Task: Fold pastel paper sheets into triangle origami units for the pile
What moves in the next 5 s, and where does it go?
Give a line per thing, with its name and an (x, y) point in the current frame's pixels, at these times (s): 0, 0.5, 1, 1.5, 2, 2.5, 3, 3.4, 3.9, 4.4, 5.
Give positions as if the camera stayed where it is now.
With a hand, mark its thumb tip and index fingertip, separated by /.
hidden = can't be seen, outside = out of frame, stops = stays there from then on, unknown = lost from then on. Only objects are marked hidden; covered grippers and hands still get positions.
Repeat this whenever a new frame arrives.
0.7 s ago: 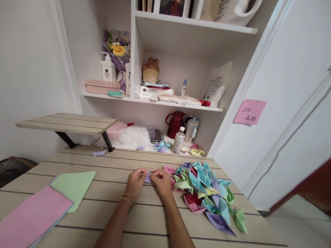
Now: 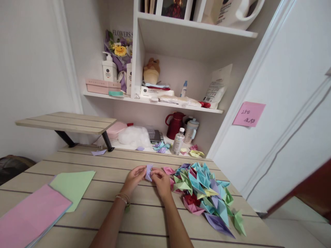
left hand: (147, 171)/(146, 167) (146, 170)/(145, 168) (145, 169)/(142, 164) (146, 170)/(143, 167) (146, 170)/(143, 166) (147, 170)/(145, 164) (148, 170)/(145, 167) (147, 169)/(144, 167) (145, 168)/(144, 166) (146, 170)/(146, 167) (147, 178)/(149, 172)

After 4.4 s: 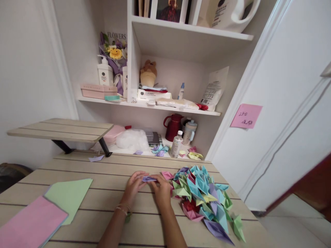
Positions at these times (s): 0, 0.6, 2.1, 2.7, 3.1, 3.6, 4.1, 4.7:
left hand: (144, 177)/(144, 174) (146, 185)/(147, 179) (146, 181)/(140, 179) (144, 180)/(145, 177) (146, 181)/(146, 176) (147, 181)/(145, 178) (147, 181)/(147, 179) (145, 179)/(144, 178)
right hand: (150, 181)/(149, 178) (153, 184)/(147, 177) (149, 187)/(145, 184) (148, 187)/(144, 184) (147, 186)/(146, 182) (146, 186)/(145, 182) (149, 182)/(150, 181) (151, 180)/(153, 176)

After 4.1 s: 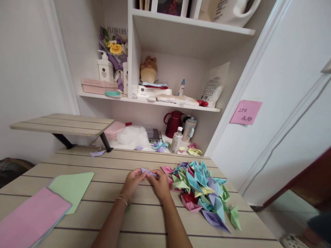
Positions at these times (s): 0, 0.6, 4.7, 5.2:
pink paper sheet: (32, 218) (32, 218) (147, 166) (148, 163)
left hand: (148, 174)/(147, 173) (146, 172)/(144, 172) (140, 168)/(140, 166) (139, 166)/(136, 161)
right hand: (149, 176)/(150, 174) (151, 173)/(153, 170) (160, 170)/(158, 171) (160, 169)/(161, 161)

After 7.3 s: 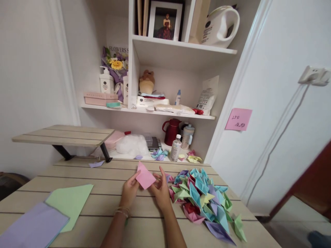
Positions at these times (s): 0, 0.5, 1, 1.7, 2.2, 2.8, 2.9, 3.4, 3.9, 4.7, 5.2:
pink paper sheet: (145, 176) (147, 174) (145, 173) (146, 173) (148, 182) (149, 187) (149, 186) (148, 184) (149, 188) (148, 184) (147, 188)
left hand: (142, 179)/(142, 173) (147, 184)/(145, 174) (144, 181)/(143, 175) (146, 180)/(145, 174) (148, 185)/(148, 178) (144, 186)/(146, 179) (144, 184)/(145, 177) (145, 183)/(144, 177) (149, 189)/(149, 181) (144, 181)/(143, 178) (147, 182)/(144, 177)
right hand: (151, 185)/(161, 169) (152, 183)/(152, 181) (151, 183)/(151, 183) (150, 183)/(152, 180) (152, 185)/(159, 171) (154, 184)/(152, 178) (153, 184)/(152, 179) (153, 182)/(152, 181) (151, 189)/(150, 183) (155, 180)/(154, 179) (153, 181)/(154, 176)

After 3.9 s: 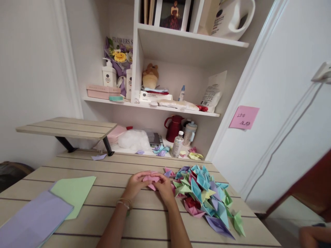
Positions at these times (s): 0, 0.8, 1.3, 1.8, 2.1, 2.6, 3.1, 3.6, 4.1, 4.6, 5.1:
pink paper sheet: (151, 181) (149, 178) (148, 181) (147, 170) (153, 170) (151, 172) (152, 176) (148, 175) (150, 177) stops
left hand: (151, 182)/(150, 175) (146, 174)/(145, 171) (149, 176)/(145, 171) (142, 172)/(141, 166) (148, 176)/(147, 172) (147, 175)/(146, 170) (151, 179)/(148, 173) (146, 174)/(146, 172) (147, 175)/(147, 173) (149, 176)/(147, 174) (151, 179)/(151, 174)
right hand: (153, 182)/(151, 177) (157, 174)/(156, 173) (155, 175)/(156, 170) (150, 179)/(150, 179) (159, 173)/(157, 172) (156, 175)/(155, 174) (156, 175)/(160, 167) (155, 174)/(153, 168) (152, 176)/(151, 173) (151, 178)/(151, 175) (155, 179)/(152, 174)

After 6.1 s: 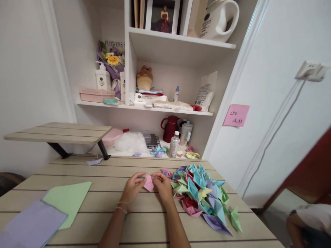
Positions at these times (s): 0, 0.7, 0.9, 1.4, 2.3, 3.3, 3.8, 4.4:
pink paper sheet: (148, 183) (145, 171) (148, 172) (146, 170) (149, 180) (148, 176) stops

